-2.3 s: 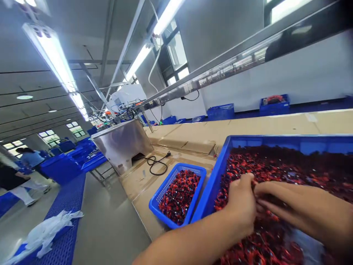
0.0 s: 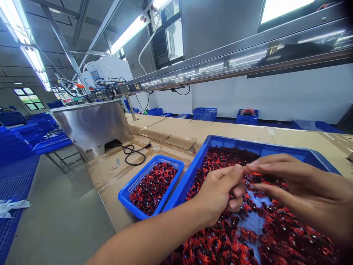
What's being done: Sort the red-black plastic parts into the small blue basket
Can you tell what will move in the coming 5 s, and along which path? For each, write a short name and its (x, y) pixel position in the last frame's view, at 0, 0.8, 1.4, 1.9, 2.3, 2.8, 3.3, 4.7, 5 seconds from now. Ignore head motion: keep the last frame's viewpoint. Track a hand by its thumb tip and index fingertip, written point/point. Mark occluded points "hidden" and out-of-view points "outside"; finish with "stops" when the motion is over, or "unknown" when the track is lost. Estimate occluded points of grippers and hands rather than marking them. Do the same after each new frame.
handful of red-black plastic parts: (232, 193) (232, 192) (247, 200) (265, 230) (258, 215) (253, 219) (249, 217) (346, 249) (264, 195)
left hand: (247, 164)/(247, 182) (246, 160)/(235, 179) (263, 171)/(240, 191) (288, 210)/(257, 232) (275, 188)/(256, 217) (265, 177)/(261, 217) (263, 188)/(261, 211) (280, 202)/(254, 174) (280, 212)/(264, 171)
right hand: (258, 185)/(257, 169) (254, 174)/(251, 152) (295, 181)/(286, 181) unknown

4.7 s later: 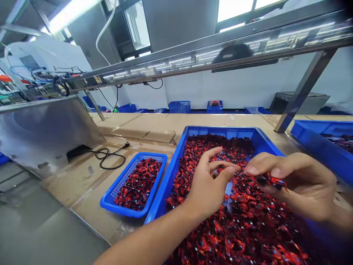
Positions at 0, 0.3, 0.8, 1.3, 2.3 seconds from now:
handful of red-black plastic parts: (270, 180) (229, 164) (225, 174) (222, 183) (218, 166)
left hand: (239, 166)/(222, 151) (239, 171)/(228, 145) (222, 164)/(225, 145) (222, 177)/(230, 152) (227, 165)/(225, 156)
right hand: (263, 185)/(276, 180) (246, 159)/(236, 153) (215, 156)/(220, 173) (210, 165)/(215, 180) (224, 161)/(215, 175)

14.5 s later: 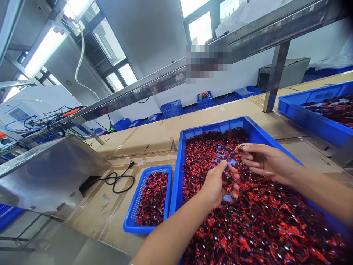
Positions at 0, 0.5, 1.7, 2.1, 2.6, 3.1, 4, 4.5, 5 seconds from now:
handful of red-black plastic parts: (228, 180) (229, 181) (231, 180) (228, 183) (230, 185) (231, 187) (223, 183) stops
left hand: (228, 159)/(235, 171) (229, 159)/(237, 172) (225, 163)/(237, 176) (226, 157)/(233, 176) (230, 162)/(237, 182) (231, 163)/(240, 184) (218, 159)/(232, 173) (219, 161)/(233, 174) (226, 161)/(230, 179)
right hand: (240, 145)/(247, 156) (243, 147)/(242, 159) (229, 170)/(225, 167) (236, 165)/(231, 159) (238, 164)/(232, 159) (232, 162)/(233, 159) (229, 176)/(218, 174) (229, 168)/(221, 165) (232, 165)/(225, 161)

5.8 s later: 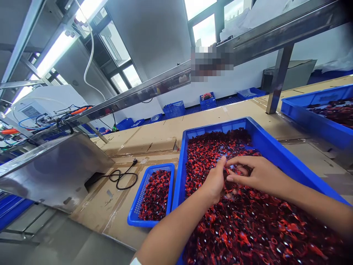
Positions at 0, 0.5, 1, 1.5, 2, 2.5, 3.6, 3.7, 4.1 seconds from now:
handful of red-black plastic parts: (229, 181) (227, 182) (229, 178) (225, 179) (226, 182) (226, 181) (248, 169) (247, 171) (247, 175)
left hand: (226, 155)/(243, 178) (233, 169)/(238, 175) (234, 156)/(237, 171) (228, 152)/(231, 170) (228, 170)/(234, 171) (236, 168)/(240, 166) (239, 166)/(238, 158) (243, 170)/(239, 159) (249, 173)/(240, 164)
right hand: (225, 175)/(227, 171) (230, 167)/(227, 164) (234, 172)/(232, 168) (233, 158)/(233, 163) (230, 168)/(226, 164) (246, 147)/(252, 160) (235, 157)/(242, 166) (234, 159)/(242, 169) (230, 161)/(242, 174)

